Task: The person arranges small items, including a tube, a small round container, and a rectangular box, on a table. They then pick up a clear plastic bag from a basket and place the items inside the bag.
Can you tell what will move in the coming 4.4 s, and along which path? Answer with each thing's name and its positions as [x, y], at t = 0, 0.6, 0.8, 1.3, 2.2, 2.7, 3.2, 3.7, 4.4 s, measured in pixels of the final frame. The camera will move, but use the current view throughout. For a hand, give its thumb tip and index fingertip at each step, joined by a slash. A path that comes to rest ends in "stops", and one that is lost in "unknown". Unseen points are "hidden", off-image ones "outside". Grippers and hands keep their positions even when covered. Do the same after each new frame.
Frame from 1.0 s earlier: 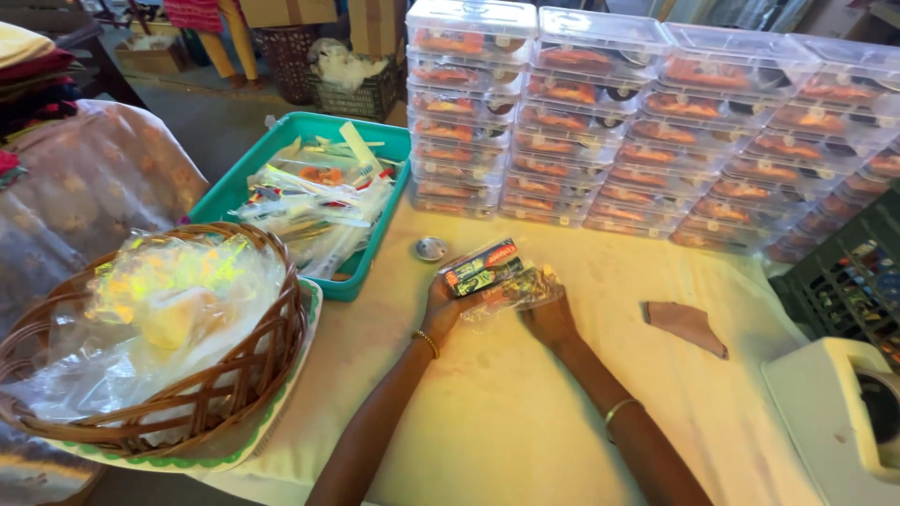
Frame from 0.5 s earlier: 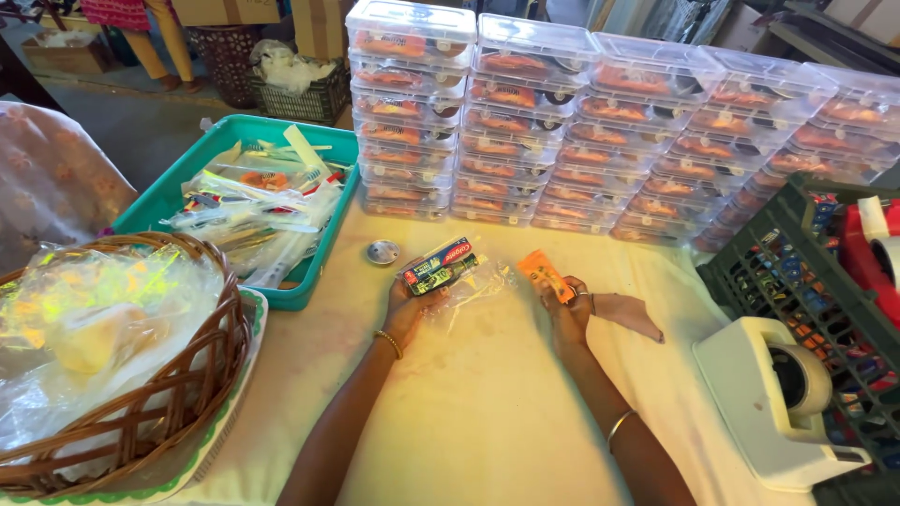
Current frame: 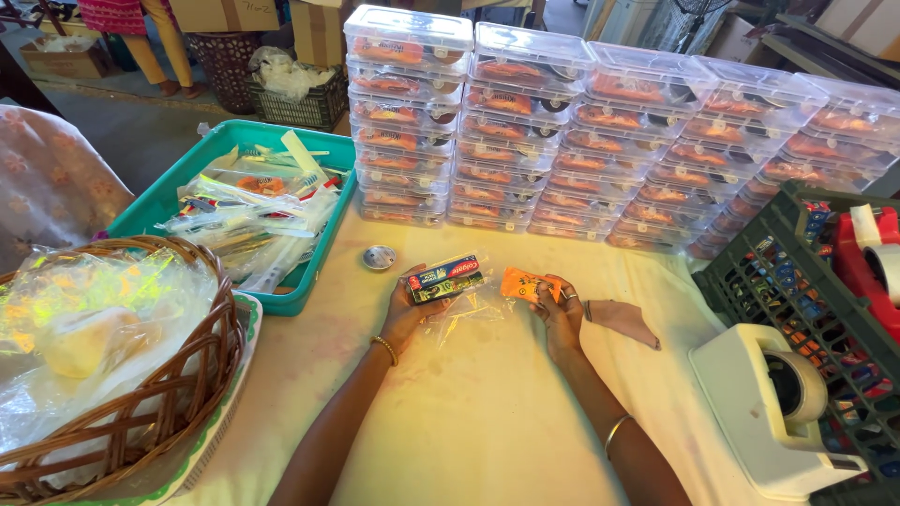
dark blue and red toothpaste box: [444, 278] [449, 292] stops
small orange packet: [532, 287] [510, 306] [496, 312] [476, 321] [457, 322] [455, 324] [452, 328] [436, 325] [427, 321]
clear plastic bag: [461, 299] [468, 307] [468, 307] [459, 310] [455, 308] [456, 310] [457, 314] [449, 314] [446, 311]
left hand: [445, 304]/[425, 267] [453, 307]/[408, 263] [447, 299]/[409, 252] [418, 349]/[410, 327] [416, 329]/[394, 320] [418, 325]/[393, 318] [414, 319]/[391, 311] [410, 307]/[387, 305] [407, 305]/[393, 296]
right hand: [541, 286]/[546, 280] [528, 292]/[529, 283] [525, 297]/[526, 288] [507, 314]/[515, 300] [504, 314]/[507, 309] [510, 310]/[503, 305] [497, 334]/[483, 330] [494, 346]/[489, 340] [492, 338]/[488, 327]

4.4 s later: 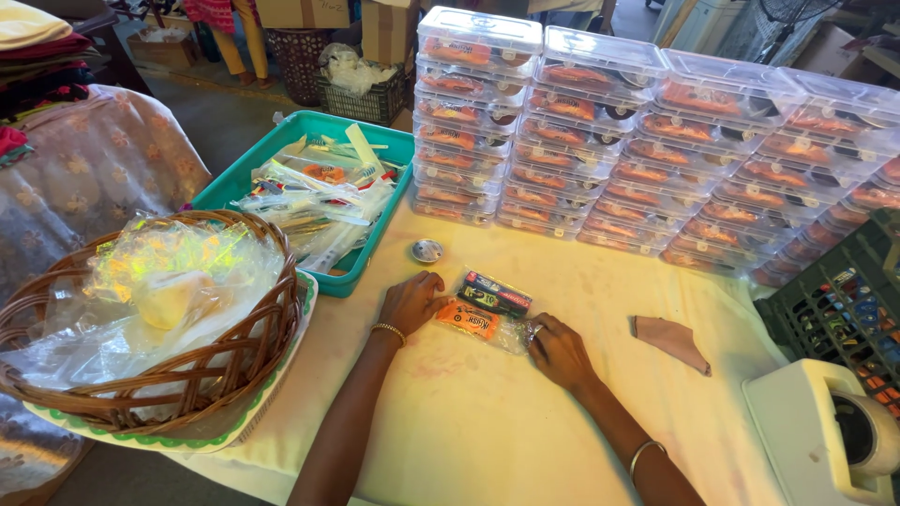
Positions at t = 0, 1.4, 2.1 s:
left hand: [450, 301]/[437, 291] [511, 367]/[518, 347] [511, 326]/[519, 318]
right hand: [531, 345]/[528, 333] [566, 313]/[567, 299] [536, 331]/[542, 309]

